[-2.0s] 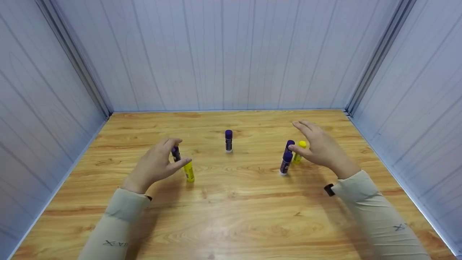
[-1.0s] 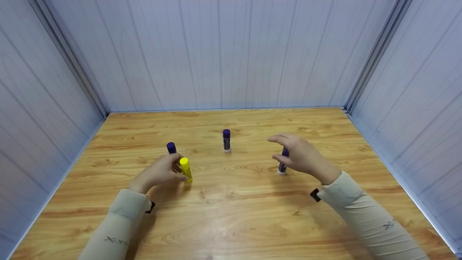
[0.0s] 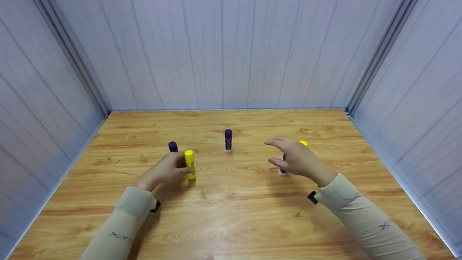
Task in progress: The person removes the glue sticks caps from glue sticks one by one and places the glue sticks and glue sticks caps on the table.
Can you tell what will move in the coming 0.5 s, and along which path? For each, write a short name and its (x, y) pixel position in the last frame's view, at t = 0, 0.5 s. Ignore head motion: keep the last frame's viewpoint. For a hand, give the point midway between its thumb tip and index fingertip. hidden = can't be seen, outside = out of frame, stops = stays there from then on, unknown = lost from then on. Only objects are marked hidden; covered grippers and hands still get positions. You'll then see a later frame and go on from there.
yellow glue stick cap: (189, 155) (197, 148)

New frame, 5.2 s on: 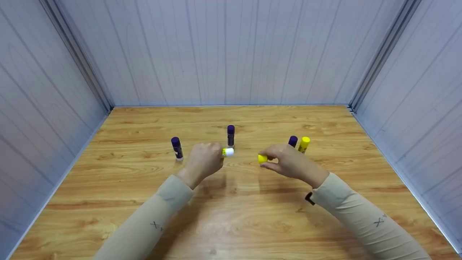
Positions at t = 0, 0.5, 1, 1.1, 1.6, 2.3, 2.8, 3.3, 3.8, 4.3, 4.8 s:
yellow glue stick: (224, 152) (221, 152) (219, 153) (218, 152) (218, 153) (225, 155) (229, 172) (231, 198) (231, 209) stops
yellow glue stick cap: (263, 159) (257, 174) (254, 194) (254, 197) (257, 208) stops
left hand: (216, 154) (217, 156) (223, 155) (224, 154) (226, 156) (233, 156) (235, 171) (232, 197) (232, 209) (231, 210) (227, 200)
right hand: (257, 161) (253, 173) (254, 193) (254, 196) (255, 208) (255, 212) stops

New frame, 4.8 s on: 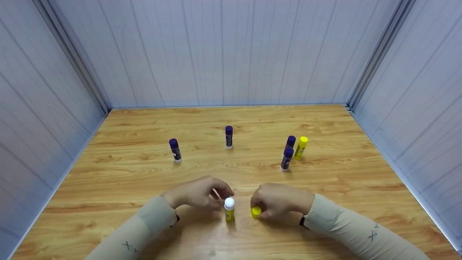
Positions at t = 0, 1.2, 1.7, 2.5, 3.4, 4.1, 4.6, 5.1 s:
purple glue stick: (176, 152) (176, 152) (176, 152) (176, 152) (176, 153) (176, 148) (177, 145) (188, 145)
purple glue stick cap: (173, 142) (173, 142) (173, 142) (173, 142) (173, 142) (172, 137) (177, 134) (194, 136)
left hand: (226, 201) (205, 144) (187, 136) (174, 145) (177, 150) (176, 146) (179, 143) (190, 145)
right hand: (256, 213) (255, 214) (256, 214) (255, 214) (255, 214) (253, 213) (250, 190) (249, 172)

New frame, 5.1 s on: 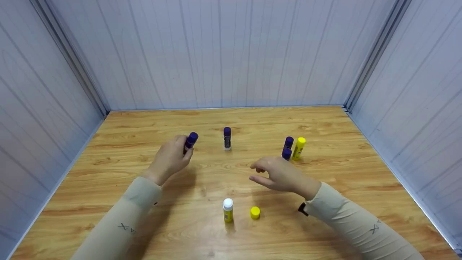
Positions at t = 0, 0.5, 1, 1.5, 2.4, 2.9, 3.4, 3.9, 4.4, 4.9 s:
purple glue stick: (187, 147) (205, 146) (219, 152) (230, 158) (231, 157) (231, 159) (231, 161) (230, 165) (219, 162) (208, 163)
purple glue stick cap: (193, 137) (213, 141) (228, 150) (240, 157) (239, 156) (240, 158) (240, 161) (239, 164) (248, 161) (253, 157)
left hand: (189, 147) (204, 146) (216, 150) (227, 154) (226, 152) (225, 157) (226, 162) (223, 166) (212, 166) (201, 166)
right hand: (248, 172) (247, 162) (243, 157) (236, 158) (233, 158) (234, 159) (235, 161) (233, 165) (243, 161) (248, 157)

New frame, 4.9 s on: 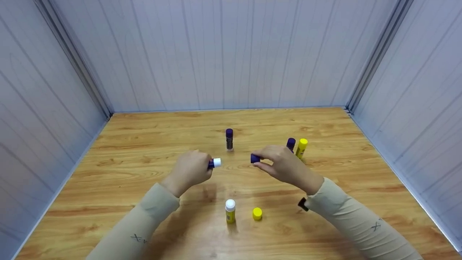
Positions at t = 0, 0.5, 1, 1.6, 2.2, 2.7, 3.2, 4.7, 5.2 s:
purple glue stick: (211, 164) (210, 160) (211, 155) (214, 153) (214, 152) (215, 153) (218, 160) (228, 196) (229, 195)
purple glue stick cap: (255, 158) (256, 161) (256, 170) (256, 185) (256, 197) stops
left hand: (203, 167) (206, 163) (215, 159) (221, 155) (217, 152) (219, 151) (222, 157) (228, 194) (224, 189)
right hand: (250, 158) (251, 162) (253, 170) (254, 185) (253, 197) stops

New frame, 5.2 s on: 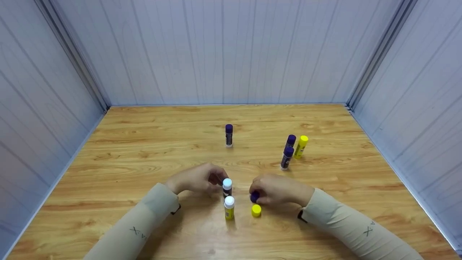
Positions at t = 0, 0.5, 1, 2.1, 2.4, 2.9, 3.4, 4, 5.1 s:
purple glue stick: (229, 136) (229, 136) (229, 136) (229, 136) (229, 135) (229, 134) (226, 131) (217, 131) (237, 143)
left hand: (223, 186) (224, 159) (222, 139) (228, 135) (229, 135) (229, 134) (226, 131) (217, 134) (228, 141)
right hand: (252, 198) (252, 197) (252, 197) (252, 197) (252, 197) (251, 197) (252, 195) (255, 169) (245, 142)

